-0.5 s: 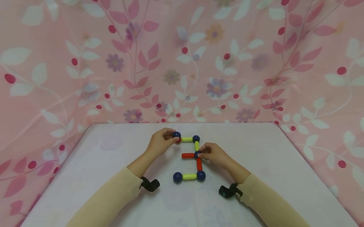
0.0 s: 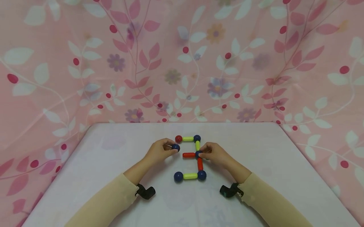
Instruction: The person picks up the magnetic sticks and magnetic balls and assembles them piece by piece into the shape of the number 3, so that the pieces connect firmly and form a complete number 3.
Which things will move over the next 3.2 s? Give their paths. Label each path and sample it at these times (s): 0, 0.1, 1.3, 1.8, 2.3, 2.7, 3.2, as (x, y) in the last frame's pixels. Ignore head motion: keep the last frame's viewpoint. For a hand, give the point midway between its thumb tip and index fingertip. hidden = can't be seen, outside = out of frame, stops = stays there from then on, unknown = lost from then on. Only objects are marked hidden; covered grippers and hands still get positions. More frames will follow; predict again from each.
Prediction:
dark blue magnetic ball: (176, 148) (176, 150) (178, 155) (178, 155) (178, 153) (178, 152) hidden

